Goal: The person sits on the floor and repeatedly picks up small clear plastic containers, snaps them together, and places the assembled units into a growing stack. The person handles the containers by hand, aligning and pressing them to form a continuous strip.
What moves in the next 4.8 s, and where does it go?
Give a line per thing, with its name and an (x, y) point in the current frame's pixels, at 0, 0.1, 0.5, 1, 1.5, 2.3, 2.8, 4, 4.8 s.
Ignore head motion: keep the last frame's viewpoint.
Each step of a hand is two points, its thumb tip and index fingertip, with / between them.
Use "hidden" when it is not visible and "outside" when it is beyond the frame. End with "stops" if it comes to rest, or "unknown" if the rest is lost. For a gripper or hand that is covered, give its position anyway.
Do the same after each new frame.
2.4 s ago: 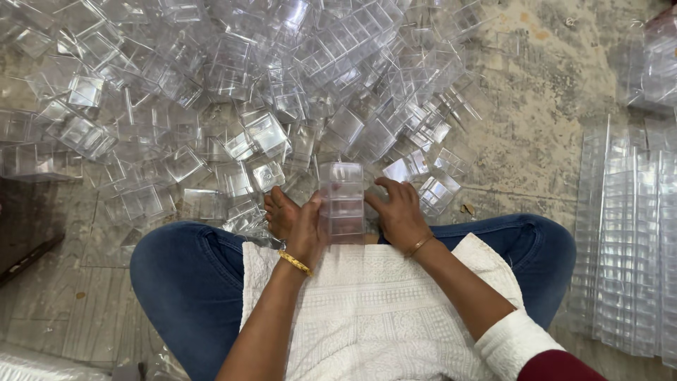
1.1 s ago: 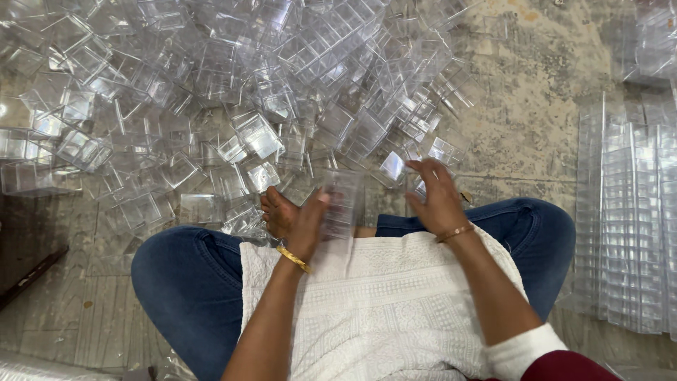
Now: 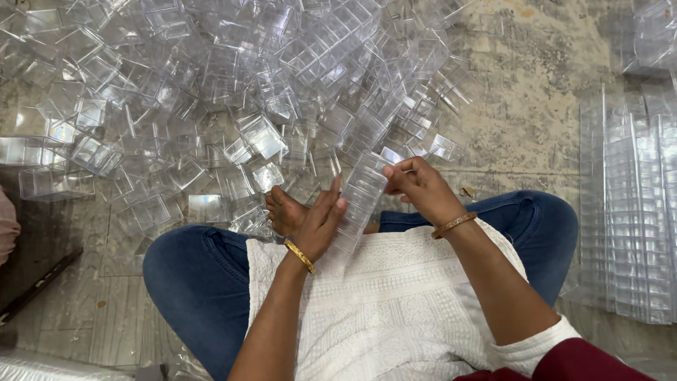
long strip of clear plastic containers: (354, 212) (354, 210) (320, 194) (314, 192) (314, 185) (339, 185) (305, 176) (304, 180) (304, 185)
small clear plastic container: hidden hidden hidden hidden hidden (395, 230) (547, 208) (579, 283) (579, 277)
left hand: (344, 202)/(340, 179) (336, 199)/(334, 178) (295, 182)/(306, 159) (283, 180)/(293, 187) (318, 187)/(307, 164) (352, 217)/(326, 178) (312, 201)/(282, 162) (325, 204)/(291, 163) (327, 212)/(292, 162)
right hand: (389, 170)/(394, 175) (386, 170)/(387, 175) (354, 262)/(344, 227) (347, 259)/(359, 217) (357, 241)/(360, 218) (387, 230)/(391, 203) (525, 215)/(555, 193) (581, 301)/(584, 260) (573, 294)/(584, 249)

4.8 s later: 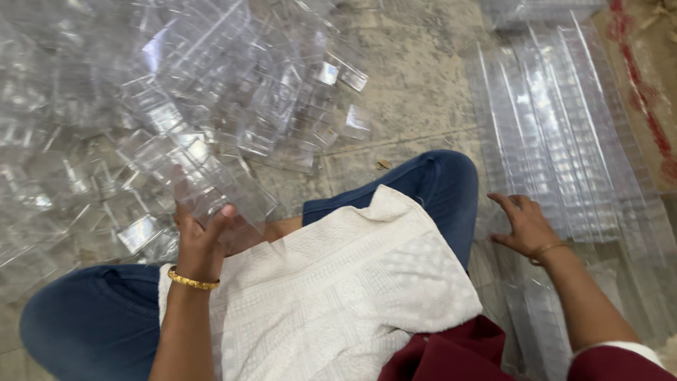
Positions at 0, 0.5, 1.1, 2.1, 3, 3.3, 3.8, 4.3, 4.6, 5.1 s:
long strip of clear plastic containers: (201, 190) (234, 197) (255, 202) (201, 191) (241, 200) (235, 193) (246, 199) (256, 192) (249, 188) (254, 190)
small clear plastic container: (357, 121) (357, 120) (322, 132) hidden hidden hidden hidden hidden hidden hidden
small clear plastic container: (296, 152) (296, 152) (296, 152) (299, 141) (268, 150) hidden hidden hidden hidden hidden
small clear plastic container: hidden hidden hidden hidden (285, 122) (285, 122) (305, 122) (283, 142) hidden hidden
small clear plastic container: hidden hidden hidden hidden (282, 101) (282, 101) (282, 101) (282, 101) (282, 101) (288, 115)
left hand: (230, 212)/(184, 170) (227, 201)/(214, 183) (246, 192)/(245, 182) (179, 161)/(170, 138) (237, 179)/(233, 152) (222, 170)/(218, 145) (244, 177)/(241, 154) (247, 181)/(249, 157) (237, 177)/(236, 156) (246, 179)/(244, 157)
right hand: (489, 233)/(489, 191) (356, 136)/(348, 92) (325, 154)/(298, 111) (329, 164)/(292, 146) (266, 161)/(268, 137) (299, 171)/(270, 158) (325, 125)/(317, 117) (297, 132)/(288, 132) (305, 152)/(285, 111) (291, 136)/(301, 98)

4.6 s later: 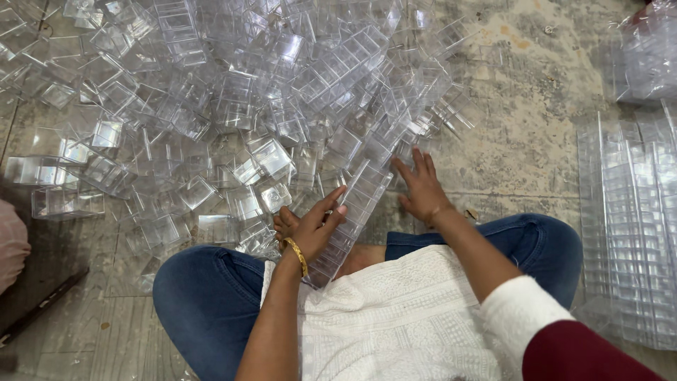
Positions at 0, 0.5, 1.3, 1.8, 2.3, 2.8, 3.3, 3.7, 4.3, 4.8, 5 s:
long strip of clear plastic containers: (349, 222) (354, 225) (374, 227) (387, 224) (373, 219) (373, 214) (361, 201) (347, 193) (321, 172) (345, 183) (364, 185)
small clear plastic container: (408, 157) (415, 172) (423, 187) hidden hidden hidden hidden hidden hidden hidden hidden
small clear plastic container: hidden hidden hidden hidden hidden hidden hidden (430, 274) (455, 285) (432, 274) (419, 270)
left hand: (344, 211)/(342, 189) (351, 215)/(350, 192) (305, 247)/(297, 247) (303, 227)/(307, 215) (282, 207)/(289, 173) (336, 171)/(321, 132) (378, 224)/(328, 190) (360, 205)/(310, 177) (359, 209)/(296, 178) (383, 218)/(321, 177) (395, 225)/(333, 181)
right hand: (400, 196)/(392, 156) (406, 187)/(424, 155) (446, 195)/(433, 177) (456, 228)/(460, 200) (432, 248)/(451, 210) (400, 273)/(418, 227) (395, 279)/(416, 223) (407, 286)/(421, 224) (438, 304)/(439, 241) (425, 295)/(429, 232) (412, 294)/(419, 231)

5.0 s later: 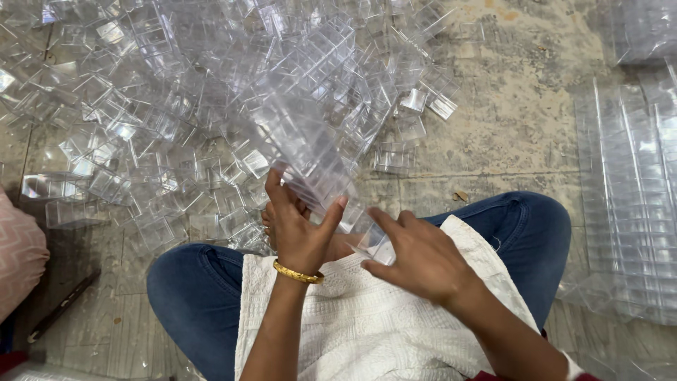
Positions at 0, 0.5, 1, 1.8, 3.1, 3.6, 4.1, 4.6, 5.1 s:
long strip of clear plastic containers: (312, 164) (300, 159) (269, 152) (261, 151) (314, 180) (256, 146) (317, 179) (312, 202) (291, 202)
small clear plastic container: (376, 246) (376, 251) (337, 277) (390, 263) (384, 236) (426, 255) (410, 262) (365, 261) hidden
left hand: (344, 202)/(280, 163) (347, 208)/(282, 164) (325, 199)/(258, 164) (316, 198)/(250, 162) (346, 205)/(298, 180) (313, 191)/(249, 166) (352, 227)/(311, 168) (325, 237)/(289, 202) (279, 207)/(282, 191)
right hand: (367, 269)/(377, 208) (366, 268)/(385, 225) (387, 295)/(348, 272) (380, 286)/(382, 232) (357, 255)/(380, 191) (410, 272)/(432, 235) (407, 271)/(398, 214) (359, 278)/(367, 225) (318, 269)/(323, 228)

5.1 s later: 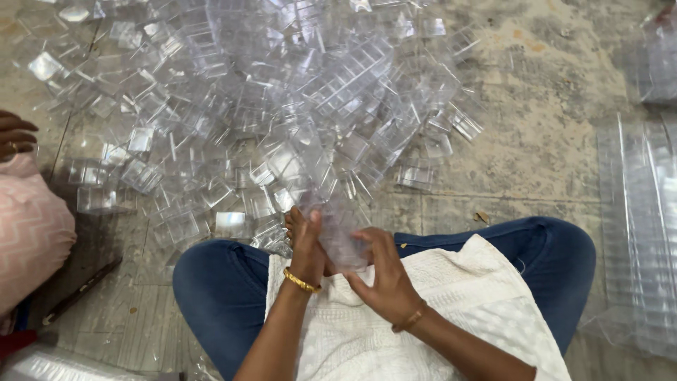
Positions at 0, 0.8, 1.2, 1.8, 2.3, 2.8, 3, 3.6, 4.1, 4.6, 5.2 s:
long strip of clear plastic containers: (326, 206) (319, 215) (329, 213) (335, 215) (338, 220) (352, 221) (355, 222) (419, 242) (584, 142) (573, 133) (573, 133)
left hand: (314, 210)/(314, 195) (285, 201)/(325, 202) (303, 199)/(303, 207) (314, 198)/(300, 209) (323, 201)/(292, 206) (327, 209)/(304, 211) (329, 211)/(333, 215) (326, 215)/(368, 217) (329, 211)/(344, 211) (330, 208)/(343, 209) (335, 203)/(348, 203)
right hand: (349, 275)/(358, 235) (361, 281)/(342, 250) (356, 288)/(339, 245) (347, 273)/(342, 259) (346, 248)/(343, 197) (364, 229)/(357, 208) (389, 191)/(368, 165) (428, 197)/(419, 181) (507, 160)/(537, 160) (473, 165)/(492, 148) (435, 155)/(431, 116)

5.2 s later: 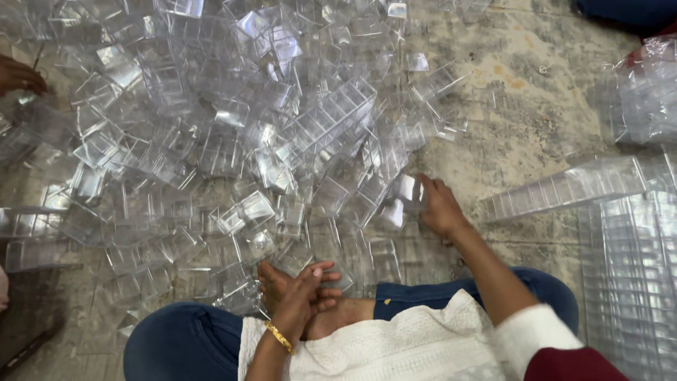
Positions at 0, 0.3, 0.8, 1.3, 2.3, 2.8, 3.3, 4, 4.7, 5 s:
short strip of clear plastic containers: (407, 190) (386, 239) (340, 289) (326, 290) (343, 293) (327, 288) (329, 290) (358, 291) (327, 283) (337, 285)
small clear plastic container: hidden hidden (414, 285) (409, 283) (348, 277) hidden hidden hidden hidden hidden
small clear plastic container: hidden hidden (386, 244) (386, 244) (393, 235) (428, 236) hidden hidden hidden hidden
small clear plastic container: hidden hidden hidden hidden hidden hidden hidden (324, 212) (335, 196) (391, 260)
left hand: (316, 271)/(330, 266) (329, 283)/(344, 272) (324, 299)/(322, 264) (319, 302)/(314, 261) (340, 305)/(329, 267) (316, 282)/(314, 265) (316, 283)/(321, 268) (341, 304)/(339, 280) (311, 281)/(317, 270) (328, 291)/(325, 275)
right hand: (423, 210)/(419, 168) (386, 274)/(413, 230) (357, 304)/(347, 284) (407, 280)/(413, 250) (388, 243)/(395, 209) (436, 260)/(441, 221) (378, 281)/(398, 245) (372, 281)/(393, 243) (354, 260)/(339, 218) (397, 283)/(405, 239)

